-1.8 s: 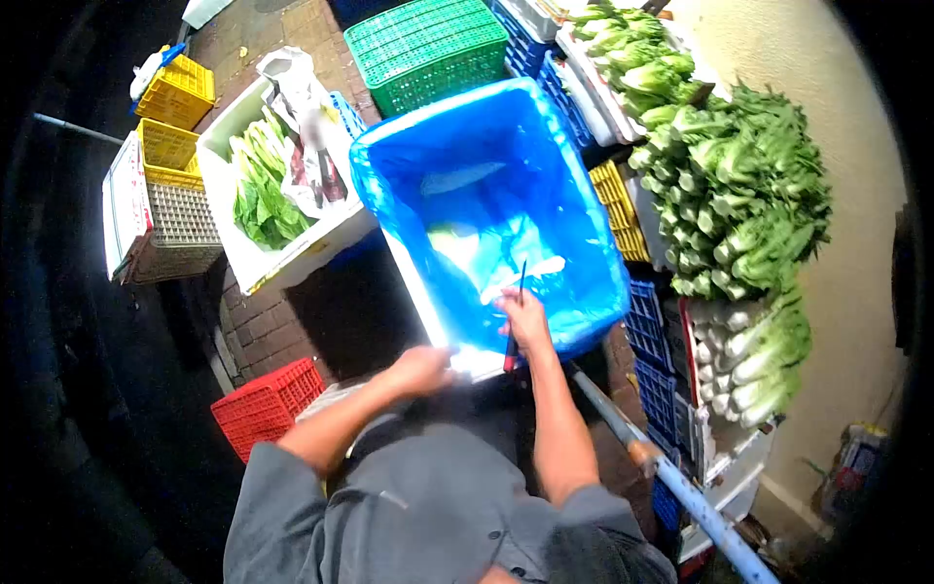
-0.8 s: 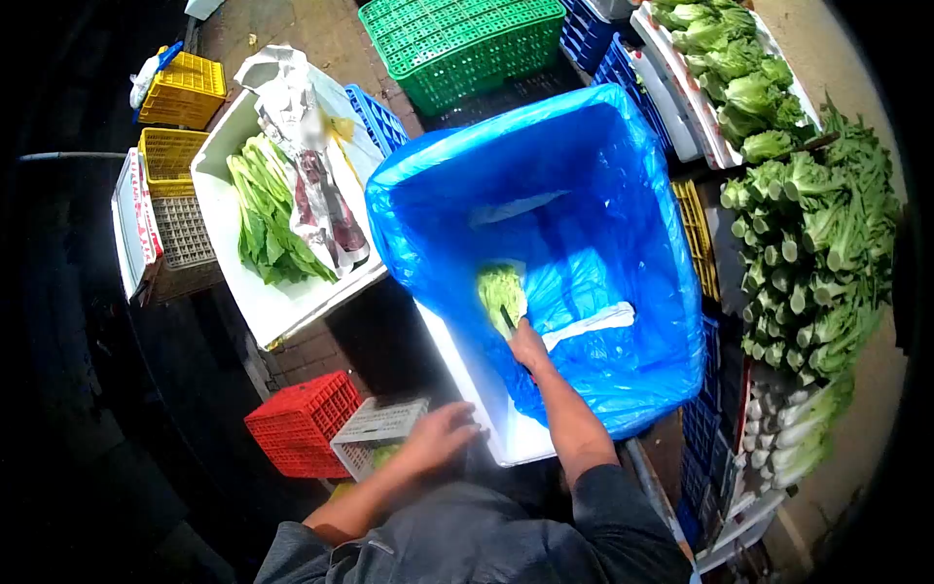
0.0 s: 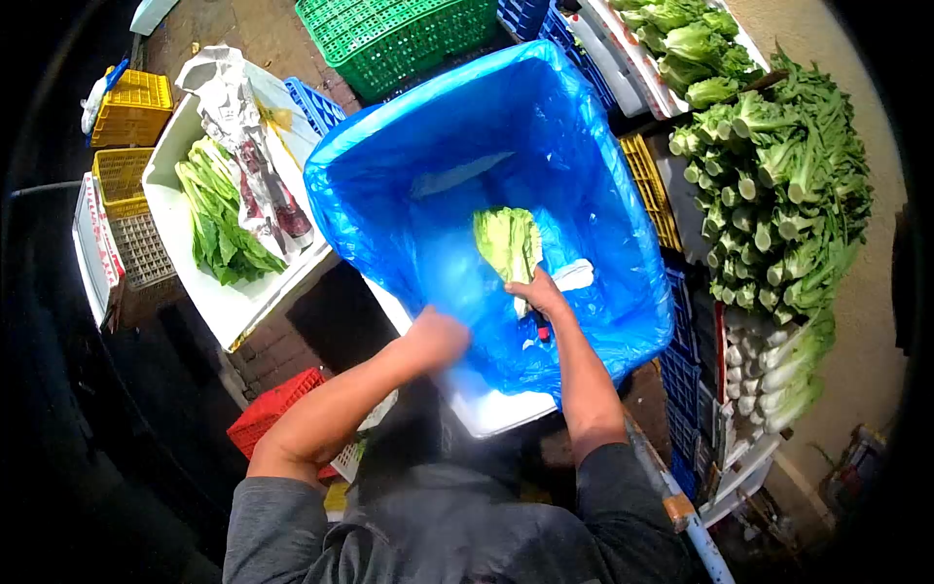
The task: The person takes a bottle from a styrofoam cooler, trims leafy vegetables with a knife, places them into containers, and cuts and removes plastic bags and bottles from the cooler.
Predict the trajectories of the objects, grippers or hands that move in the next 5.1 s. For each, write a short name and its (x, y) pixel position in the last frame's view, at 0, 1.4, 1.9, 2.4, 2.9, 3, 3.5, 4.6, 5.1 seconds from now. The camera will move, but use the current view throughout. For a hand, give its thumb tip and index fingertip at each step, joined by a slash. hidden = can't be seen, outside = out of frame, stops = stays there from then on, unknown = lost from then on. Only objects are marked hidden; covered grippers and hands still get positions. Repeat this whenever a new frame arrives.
knife with red and black handle: (539, 321) (524, 397) (526, 448) (526, 484) hidden hidden hidden hidden (521, 562)
pale green head of cabbage: (509, 251) (467, 300) (422, 358) (482, 398) (519, 442) (519, 437) (522, 401) (588, 435) (559, 499)
left hand: (455, 355)/(457, 347) (442, 357)/(408, 303) (408, 363)/(441, 333) (454, 365)/(498, 361) (525, 410)/(545, 411) (524, 410)/(545, 406) (515, 379)/(542, 373) (569, 459)/(574, 415) (554, 537)/(543, 499)
right hand: (506, 286)/(514, 269) (517, 330)/(495, 290) (524, 391)/(502, 367) (522, 494)/(561, 462) (517, 502)/(579, 461) (520, 501)/(577, 462) (543, 495)/(579, 466) (546, 509)/(591, 465) (540, 542)/(532, 526)

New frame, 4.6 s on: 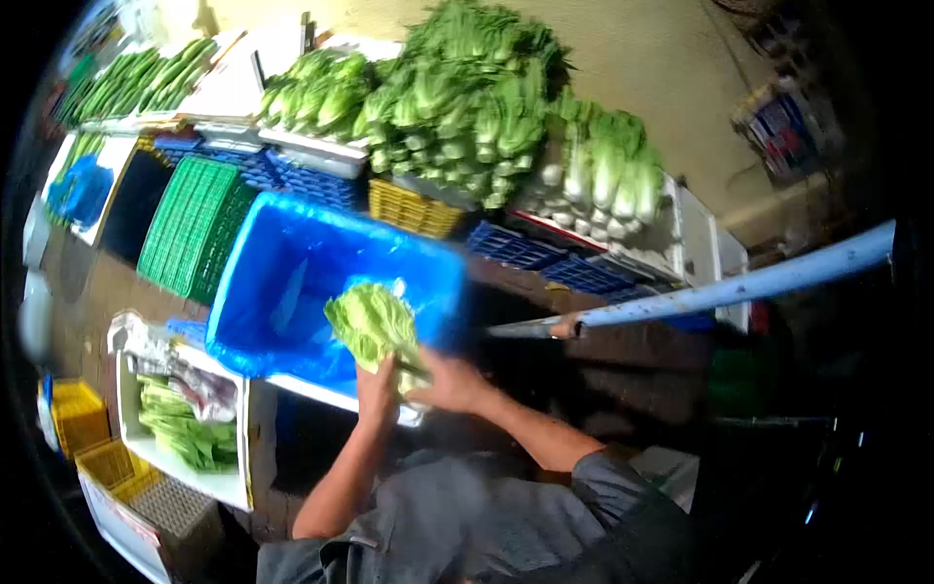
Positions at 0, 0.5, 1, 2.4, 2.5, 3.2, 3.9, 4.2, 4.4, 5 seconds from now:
knife with red and black handle: hidden (543, 476) (613, 369) (600, 362) (599, 361) (376, 302) (402, 291) (395, 291) (387, 307) (390, 344)
pale green head of cabbage: (376, 330) (505, 410) (611, 296) (637, 186) stops
white sheet of packing paper: (383, 299) (383, 299) (383, 299) (383, 299) (383, 299) (383, 299) (374, 329) (369, 330) (356, 333) (353, 326)
large blue plastic liner bag: (336, 292) (336, 292) (336, 292) (336, 292) (336, 292) (328, 312) (327, 317) (327, 317) (324, 316) (329, 300)
left hand: (392, 353)/(381, 334) (497, 424)/(480, 415) (433, 327)/(427, 326) (417, 355)/(383, 344) (428, 350)/(398, 340) (431, 397)/(427, 389) (421, 414)/(417, 393) (423, 414)/(419, 395) (420, 412)/(417, 395) (357, 321)/(357, 328)
right hand: (414, 392)/(423, 350) (530, 448)/(520, 446) (629, 322)/(615, 325) (586, 273)/(593, 273) (567, 339)/(574, 332) (357, 307)/(365, 297) (389, 293)/(392, 291) (385, 294)/(388, 295) (374, 314)/(378, 314) (383, 349)/(383, 348)

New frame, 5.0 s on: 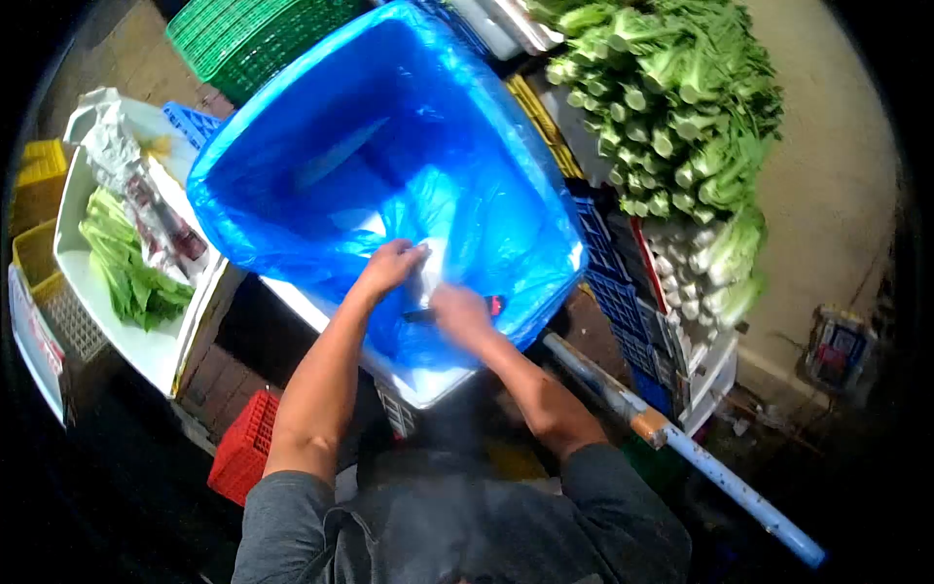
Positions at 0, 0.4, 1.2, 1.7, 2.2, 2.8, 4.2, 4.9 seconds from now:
knife with red and black handle: (452, 311) (461, 316) (476, 301) (599, 412) (474, 367) (306, 231) (378, 245) (525, 411)
white sheet of packing paper: (429, 273) (433, 276) (407, 269) (512, 344) (440, 349) (187, 306) (253, 268) (348, 352)
white sheet of packing paper: (339, 153) (339, 153) (339, 153) (339, 153) (339, 153) hidden (353, 156) (372, 380)
left hand: (423, 250)/(411, 252) (427, 267)/(409, 271) (442, 302)/(426, 306) (494, 441)/(497, 419) (422, 368)/(427, 314) (198, 314)/(209, 308) (265, 281)/(267, 225) (347, 361)/(362, 338)
right hand: (441, 311)/(441, 309) (449, 322)/(444, 316) (471, 301)/(473, 298) (583, 390)/(580, 385) (456, 357)/(450, 343) (299, 205)/(303, 203) (397, 149)/(407, 150) (521, 363)/(529, 354)

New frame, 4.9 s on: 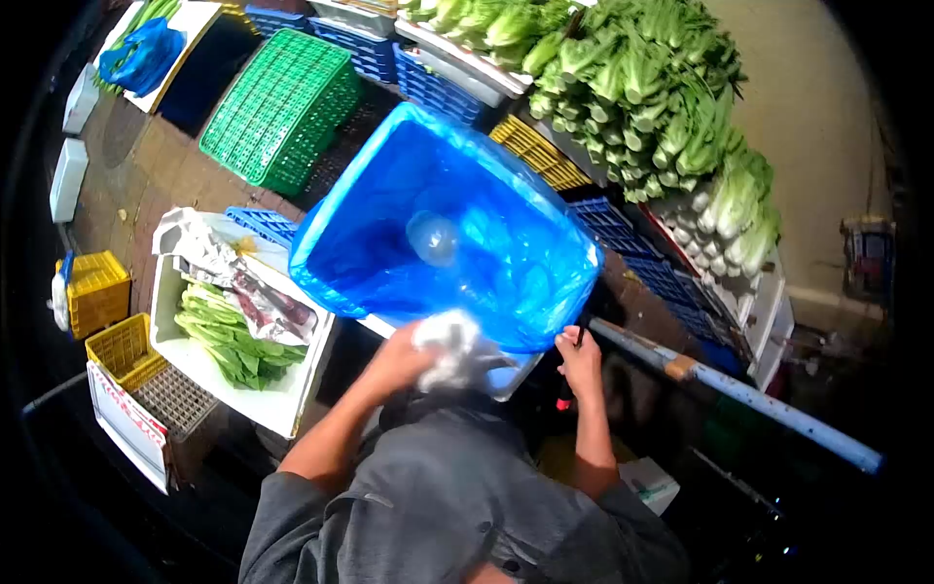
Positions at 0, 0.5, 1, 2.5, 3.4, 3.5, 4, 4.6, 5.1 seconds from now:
knife with red and black handle: (571, 372) (578, 341) hidden (536, 336) (529, 409) (515, 414) (439, 237) (473, 239) (604, 334)
white sheet of packing paper: (442, 342) (300, 276) (299, 264) (477, 340) (478, 341) (478, 342) (475, 349) (456, 349) (364, 287)
white sheet of packing paper: (458, 359) (337, 326) (332, 323) (463, 370) (460, 368) (461, 370) (452, 374) (431, 367) (369, 324)
large blue plastic liner bag: (447, 234) (448, 229) (415, 210) (411, 231) (406, 233) (406, 234) (406, 232) (402, 227) (406, 217)
clear plastic bottle: (432, 237) (432, 237) (432, 237) (432, 237) (432, 237) (432, 237) (425, 234) (438, 256) (559, 293)
left hand: (441, 351)/(448, 338) (304, 281)/(279, 269) (294, 267)/(292, 263) (475, 350)/(484, 318) (477, 345)/(475, 329) (475, 346)/(474, 327) (469, 352)/(469, 336) (458, 352)/(456, 339) (366, 294)/(377, 289)
right hand: (558, 338)/(566, 332) (575, 316)/(583, 319) (432, 267)/(435, 264) (524, 300)/(522, 296) (549, 361)/(523, 368) (518, 376)/(497, 379) (432, 248)/(448, 240) (465, 256)/(485, 251) (596, 298)/(613, 304)

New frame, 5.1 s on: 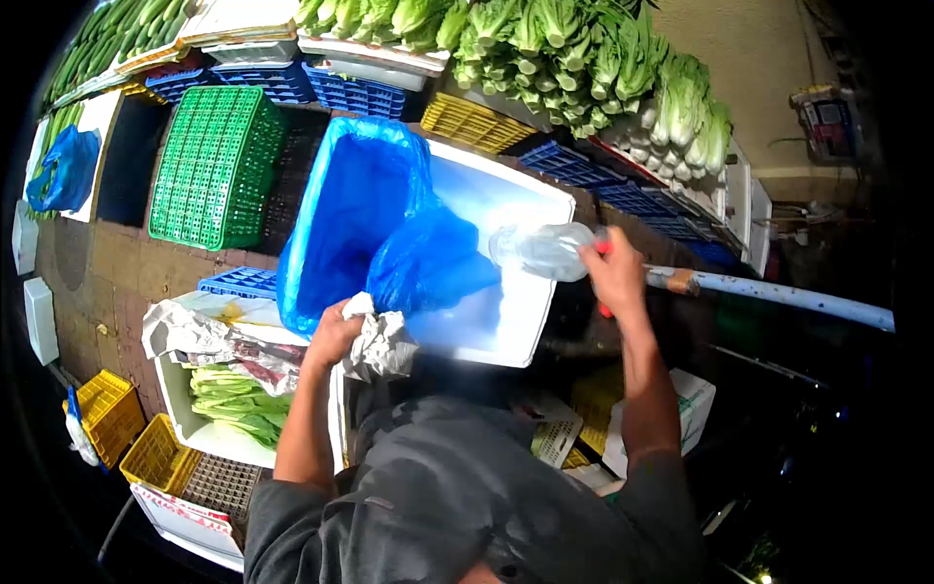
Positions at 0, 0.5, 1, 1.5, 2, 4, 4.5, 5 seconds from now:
knife with red and black handle: (603, 277) (522, 324) (426, 295) (433, 260) (408, 243) hidden (593, 301) (514, 321)
white sheet of packing paper: (362, 311) (436, 340) (511, 373) (497, 356) (482, 347) hidden (188, 322) (207, 321)
white sheet of packing paper: (381, 345) (451, 369) (489, 394) (477, 381) (463, 372) (334, 364) (257, 322) (280, 321)
large blue plastic liner bag: (372, 226) (384, 235) (358, 254) (364, 255) (351, 253) (362, 276) (301, 263) (324, 261)
clear plastic bottle: (544, 250) (485, 276) stops
clear plastic bottle: hidden hidden (392, 255) (392, 255) hidden (548, 264) (544, 276) (420, 232)
left hand: (367, 318)/(374, 309) (442, 352)/(446, 344) (501, 378)/(503, 370) (488, 363)/(488, 355) (477, 356)/(477, 345) (300, 321)/(296, 318) (176, 321)/(180, 303) (200, 318)/(203, 304)
right hand: (585, 247)/(602, 246) (513, 314)/(521, 314) (388, 290)/(384, 286) (437, 267)/(439, 257) (401, 263)/(403, 238) (606, 262)/(609, 246) (574, 283)/(591, 264) (500, 301)/(511, 294)

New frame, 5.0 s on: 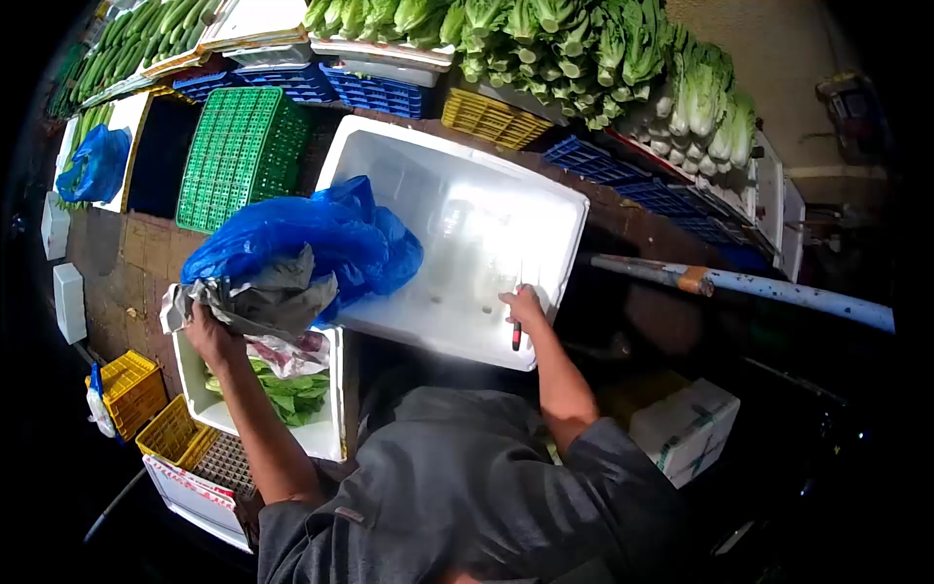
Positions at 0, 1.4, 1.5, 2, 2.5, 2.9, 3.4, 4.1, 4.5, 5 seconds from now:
knife with red and black handle: (518, 317) (527, 262) (526, 259) (514, 280) (497, 281) (492, 283) (477, 298) (432, 348) (373, 350) (381, 344)
white sheet of packing paper: (204, 295) (273, 267) (274, 266) (296, 260) (290, 263) (283, 269) (276, 358) (356, 322) (283, 346) (218, 325)
white sheet of packing paper: (270, 299) (317, 298) (318, 300) (330, 296) (323, 294) (318, 297) (314, 355) (385, 328) (313, 375) (234, 335)
large blue plastic liner bag: (314, 245) (333, 244) (334, 245) (360, 233) (358, 227) (353, 226) (334, 254) (328, 259) stops
left hand: (198, 292)/(202, 280) (274, 268)/(276, 262) (278, 269)/(276, 263) (294, 263)/(289, 260) (289, 264)/(285, 264) (283, 270)/(264, 268) (291, 359)/(285, 341) (369, 335)/(358, 306) (317, 386)/(316, 367) (244, 335)/(243, 334)
right hand: (504, 295)/(517, 289) (515, 254)/(518, 260) (515, 246)/(519, 252) (506, 266)/(510, 273) (494, 296)/(508, 306) (487, 280)/(495, 300) (463, 295)/(466, 293) (418, 352)/(409, 343) (356, 358)/(354, 345) (362, 348)/(370, 337)

